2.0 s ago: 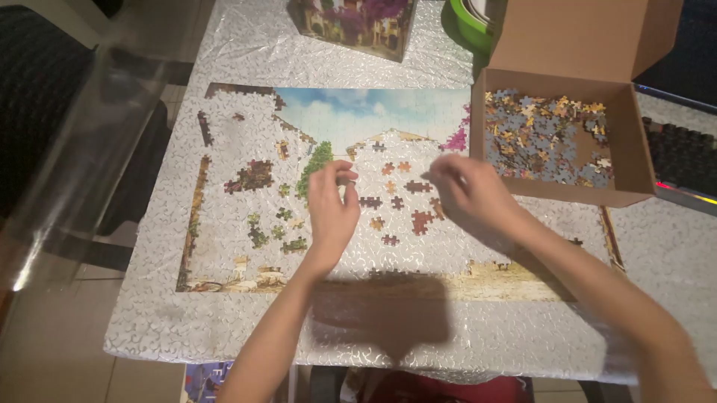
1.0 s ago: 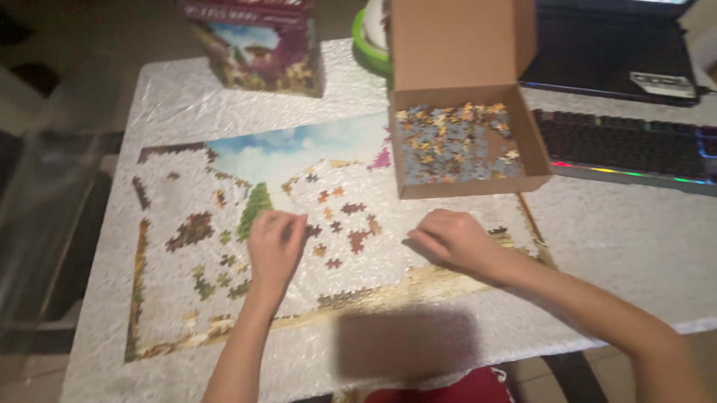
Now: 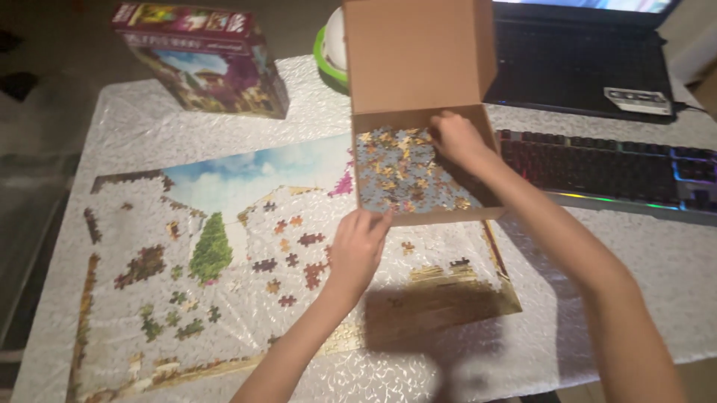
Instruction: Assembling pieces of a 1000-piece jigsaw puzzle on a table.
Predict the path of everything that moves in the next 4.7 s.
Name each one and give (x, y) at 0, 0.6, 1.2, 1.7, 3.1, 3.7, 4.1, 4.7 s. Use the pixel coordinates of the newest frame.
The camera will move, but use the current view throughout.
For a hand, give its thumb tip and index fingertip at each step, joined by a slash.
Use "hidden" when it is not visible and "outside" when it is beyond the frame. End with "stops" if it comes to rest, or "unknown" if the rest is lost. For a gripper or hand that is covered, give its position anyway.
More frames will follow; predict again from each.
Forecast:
orange puzzle piece: hidden (379, 178) (295, 226) (301, 228) (293, 248) (288, 252) (300, 230) (286, 254)
left hand: (384, 231)/(389, 213) (344, 230)/(348, 226) (266, 254)/(262, 238) (288, 264)/(283, 252) (290, 260)/(289, 250) (285, 257)/(287, 254) (282, 254)/(283, 252) (286, 257)/(290, 253)
right hand: (429, 138)/(433, 133) (383, 182)/(381, 171) (308, 235)/(295, 222) (305, 229)/(301, 227) (298, 254)/(291, 236) (293, 265)/(289, 246) (305, 236)/(298, 215) (290, 262)/(285, 250)

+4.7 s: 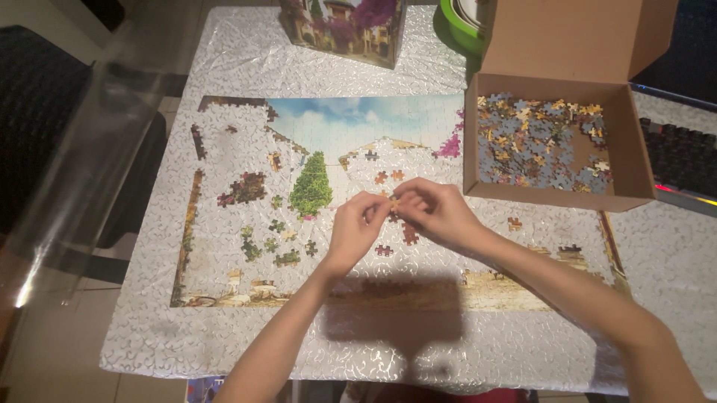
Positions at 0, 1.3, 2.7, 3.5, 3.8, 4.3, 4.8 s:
orange puzzle piece: (394, 203) (401, 178) (397, 175) (398, 176) (396, 175) (403, 183) (403, 183)
left hand: (388, 206)/(390, 203) (400, 220)/(397, 204) (398, 219)/(397, 206) (398, 218)/(397, 206) (397, 218)/(397, 205) (425, 230)/(418, 226) (504, 200)/(509, 189)
right hand: (398, 210)/(393, 199) (407, 183)/(406, 174) (420, 197)/(409, 186) (417, 193)/(401, 172) (411, 193)/(398, 177) (503, 242)/(513, 240) (609, 210)/(610, 197)

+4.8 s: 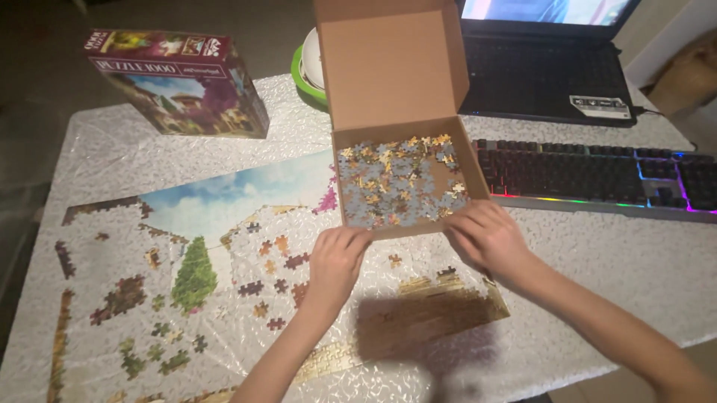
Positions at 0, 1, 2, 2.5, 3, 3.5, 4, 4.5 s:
brown and cream puzzle piece: hidden hidden hidden hidden (365, 208) (284, 269) (223, 281) (146, 265)
left hand: (367, 246)/(368, 235) (362, 246)/(370, 231) (359, 247)/(370, 233) (354, 253)/(368, 236) (359, 257)/(368, 238) (371, 263)/(376, 244) (335, 251)/(335, 226) (137, 302)/(97, 273)
right hand: (451, 234)/(448, 222) (448, 191)/(421, 178) (439, 201)/(436, 197) (412, 208)/(414, 199) (370, 213)/(365, 203) (295, 283)/(284, 257) (228, 292)/(218, 268) (154, 270)/(150, 263)

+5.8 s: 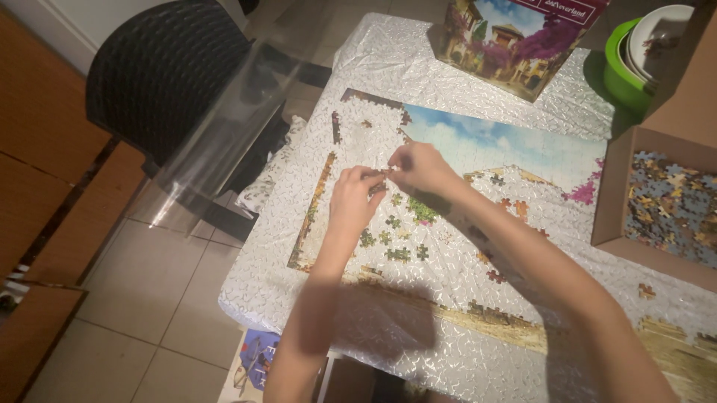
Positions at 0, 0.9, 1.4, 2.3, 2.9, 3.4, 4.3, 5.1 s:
brown and cream puzzle piece: (393, 168) (389, 171) (390, 173) (394, 169) (382, 160) (381, 155) (373, 156) (354, 168)
left hand: (383, 194)/(383, 178) (384, 194)/(372, 171) (383, 194)/(373, 171) (380, 188)/(379, 176) (380, 192)/(378, 176) (379, 191)/(378, 176) (376, 198)/(351, 179) (366, 194)/(350, 179)
right hand: (390, 177)/(394, 166) (398, 168)/(398, 168) (393, 168)/(399, 170) (393, 180)/(396, 166) (387, 159)/(384, 156) (380, 164)/(384, 152) (377, 155)/(376, 153) (359, 169)/(357, 164)

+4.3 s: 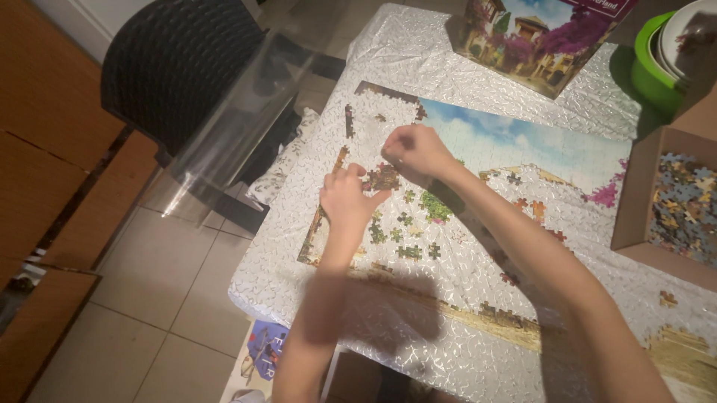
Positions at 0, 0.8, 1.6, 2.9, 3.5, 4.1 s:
brown and cream puzzle piece: (385, 152) (366, 164) (367, 166) (372, 163) (370, 159) (405, 171)
left hand: (387, 195)/(362, 175) (376, 191)/(361, 175) (377, 192)/(362, 181) (366, 193)/(350, 177) (363, 188)/(350, 180) (376, 190)/(369, 172)
right hand: (389, 151)/(388, 149) (370, 165)/(369, 159) (373, 167)/(370, 161) (375, 166)/(376, 161) (377, 159)/(374, 154) (410, 175)/(402, 168)

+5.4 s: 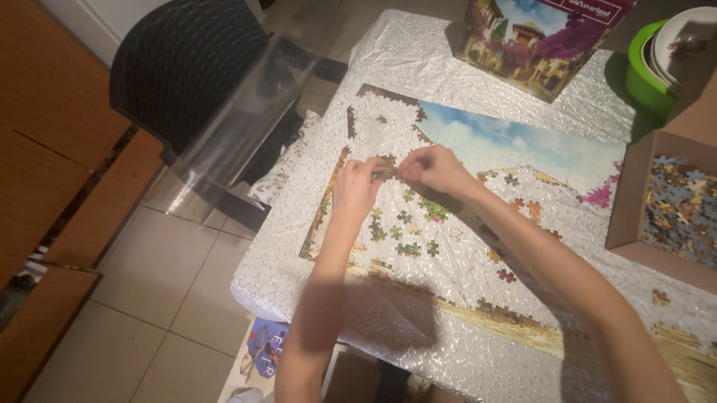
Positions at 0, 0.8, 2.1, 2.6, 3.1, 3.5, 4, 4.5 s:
brown and cream puzzle piece: (398, 171) (396, 147) hidden hidden hidden hidden hidden hidden
left hand: (379, 182)/(383, 163) (376, 176)/(367, 155) (525, 210)/(536, 205) (670, 251)/(672, 241) (679, 245)/(668, 196) (668, 244)/(650, 190) (663, 244)/(649, 186) (657, 243)/(644, 187)
right hand: (406, 173)/(402, 170) (401, 144)/(403, 142) (680, 323)/(668, 314) outside outside/(682, 214) outside (671, 235)/(663, 226) (688, 225)/(685, 219)

